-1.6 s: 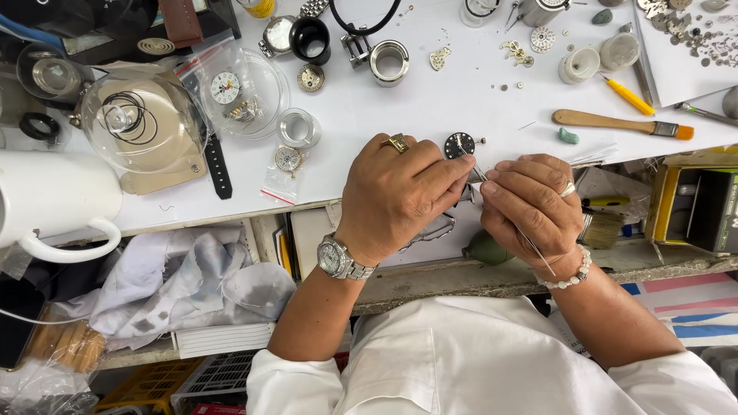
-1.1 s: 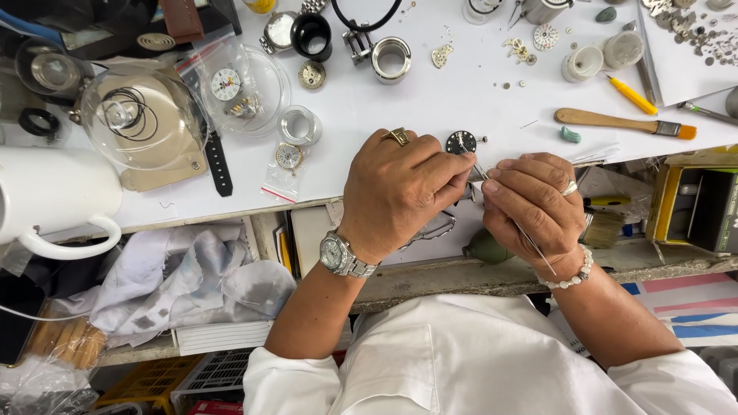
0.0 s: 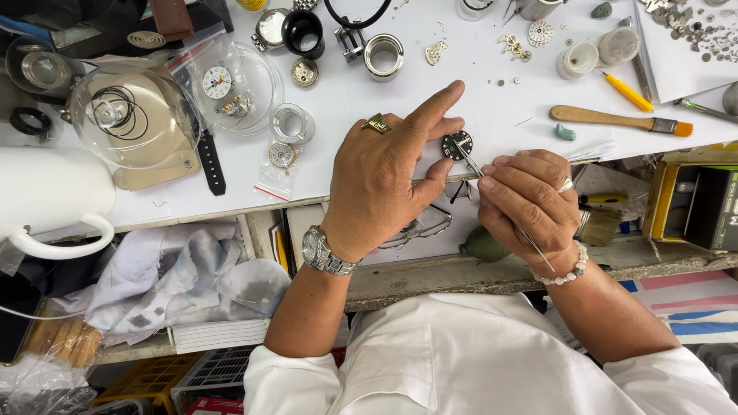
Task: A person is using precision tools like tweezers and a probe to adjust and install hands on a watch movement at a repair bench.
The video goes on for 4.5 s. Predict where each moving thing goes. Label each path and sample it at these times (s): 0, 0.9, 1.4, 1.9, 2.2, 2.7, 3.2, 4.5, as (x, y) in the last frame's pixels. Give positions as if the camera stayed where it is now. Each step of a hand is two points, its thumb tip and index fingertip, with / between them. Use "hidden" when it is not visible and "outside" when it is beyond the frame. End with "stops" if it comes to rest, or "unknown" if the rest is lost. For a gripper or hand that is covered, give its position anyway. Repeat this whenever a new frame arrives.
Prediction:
left hand: (440, 156)/(453, 91) (448, 156)/(462, 151) (445, 164)/(448, 113) (444, 164)/(449, 108) (444, 163)/(448, 107) (444, 166)/(450, 108) (443, 164)/(453, 101) (450, 155)/(460, 86)
right hand: (490, 185)/(484, 184) (484, 182)/(482, 183) (497, 192)/(501, 186) (493, 187)/(490, 187) (491, 184)/(490, 185) (490, 185)/(486, 186) (491, 181)/(487, 186) (499, 183)/(494, 182)

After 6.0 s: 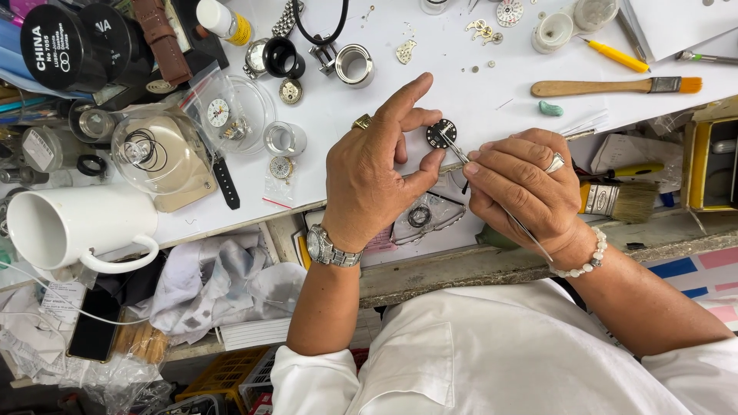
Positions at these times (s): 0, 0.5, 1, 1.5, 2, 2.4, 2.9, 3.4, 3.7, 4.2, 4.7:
steel tweezers: (497, 198) (500, 199) (516, 194) (500, 204) (490, 200) (490, 199) (490, 199) (495, 200) (520, 197) (526, 201) (527, 202)
left hand: (431, 149)/(423, 85) (430, 149)/(422, 85) (426, 147)/(413, 70) (453, 141)/(421, 88) (442, 147)/(415, 82) (439, 148)/(416, 80) (439, 147)/(419, 83) (448, 151)/(416, 80) (434, 150)/(409, 69) (418, 142)/(408, 49) (423, 149)/(407, 56)
right hand: (479, 166)/(468, 171) (484, 170)/(475, 171) (495, 166)/(490, 165) (485, 177)/(476, 174) (476, 174)/(466, 170) (478, 172)/(466, 169) (479, 170)/(464, 172) (478, 173)/(470, 171) (500, 186)/(509, 169) stops

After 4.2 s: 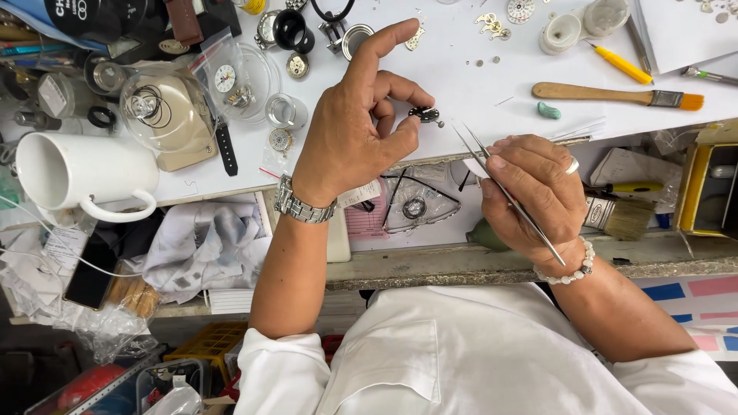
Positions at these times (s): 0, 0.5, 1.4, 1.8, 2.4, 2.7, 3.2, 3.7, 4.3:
watch movement with black dial: (424, 114) (427, 118) (430, 125) (428, 127) (429, 126) (429, 126) (429, 126) (429, 126) (441, 127)
steel tweezers: (511, 196) (511, 197) (475, 189) (476, 187) (475, 190) (473, 187) (474, 186) (487, 189) (500, 193)
left hand: (413, 126)/(411, 31) (418, 135)/(410, 37) (419, 147)/(415, 53) (417, 146)/(414, 54) (417, 131)/(434, 102) (424, 137)/(434, 138) (427, 142)/(436, 137) (424, 144)/(409, 106) (417, 131)/(418, 68)
right hand: (491, 178)/(494, 165) (491, 178)/(494, 165) (461, 161)/(454, 162) (461, 157)/(453, 161) (459, 158)/(454, 163) (460, 158)/(455, 163) (461, 160)/(457, 162) (472, 169)/(471, 160) (487, 180)/(491, 164)

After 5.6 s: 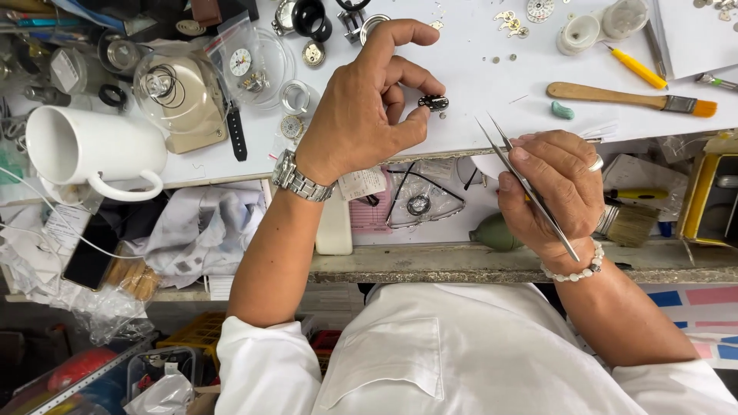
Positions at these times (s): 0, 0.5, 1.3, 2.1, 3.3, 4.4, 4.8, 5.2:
watch movement with black dial: (434, 103) (434, 102) (446, 115) (446, 117) (447, 115) (431, 108) (431, 110) (440, 112)
steel tweezers: (529, 190) (527, 190) (505, 200) (482, 186) (481, 185) (506, 192) (507, 195) (583, 180)
left hand: (420, 118)/(428, 45) (419, 119)/(429, 43) (440, 134)/(436, 74) (446, 133)/(434, 66) (451, 128)/(446, 134) (422, 129)/(419, 59) (423, 128)/(421, 61) (439, 134)/(427, 77)
right hand: (510, 171)/(518, 159) (506, 171)/(512, 158) (484, 180)/(490, 166) (471, 157)/(463, 154) (470, 155)/(460, 154) (487, 173)/(492, 162) (487, 175)/(491, 163) (560, 153)/(572, 142)

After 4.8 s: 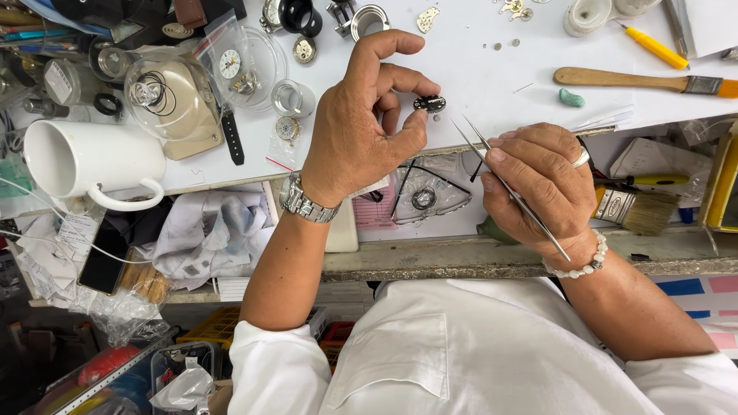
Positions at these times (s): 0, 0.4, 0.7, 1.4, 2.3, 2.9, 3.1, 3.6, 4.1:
steel tweezers: (513, 191) (595, 173) (578, 174) (489, 182) (487, 181) (486, 181) (486, 181) (492, 187) (487, 182)
thin watch seconds hand: (522, 88) (522, 88) (522, 88) (451, 109) (451, 110) (451, 111) (450, 111) hidden hidden
left hand: (421, 123)/(415, 53) (439, 127)/(423, 69) (439, 125)/(427, 67) (455, 127)/(419, 62) (443, 122)/(418, 61) (443, 122)/(418, 61) (443, 123)/(419, 63) (444, 120)/(419, 62) (452, 121)/(422, 61)
right hand: (491, 171)/(495, 158) (570, 144)/(582, 132) (554, 142)/(550, 143) (481, 157)/(470, 160) (475, 160)/(471, 161) (475, 161)/(470, 162) (473, 161)/(469, 163) (481, 165)/(478, 167) (475, 157)/(473, 156)

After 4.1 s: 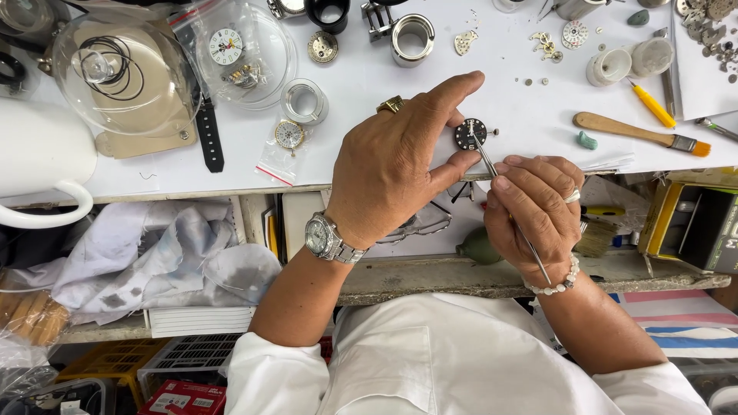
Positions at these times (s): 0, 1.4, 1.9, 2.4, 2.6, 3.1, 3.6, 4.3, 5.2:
watch movement with black dial: (470, 135) (469, 134) (470, 133) (461, 148) (461, 145) (456, 140) (454, 141) (461, 146) (465, 137)
steel tweezers: (512, 212) (508, 210) (528, 213) (540, 159) (539, 154) (535, 150) (535, 148) (551, 157) (508, 212)
left hand: (471, 146)/(472, 84) (471, 145)/(471, 84) (463, 146)/(474, 80) (457, 170)/(448, 53) (458, 162)/(436, 40) (450, 152)/(423, 31) (451, 153)/(424, 35) (462, 165)/(449, 58) (463, 155)/(469, 75)
right hand: (498, 185)/(500, 185) (499, 182)/(494, 184) (514, 197)/(521, 184) (491, 143)/(499, 142) (490, 142)/(499, 137) (485, 139)/(495, 133) (486, 135)/(494, 133) (505, 153)/(516, 131) (491, 197)/(492, 184)

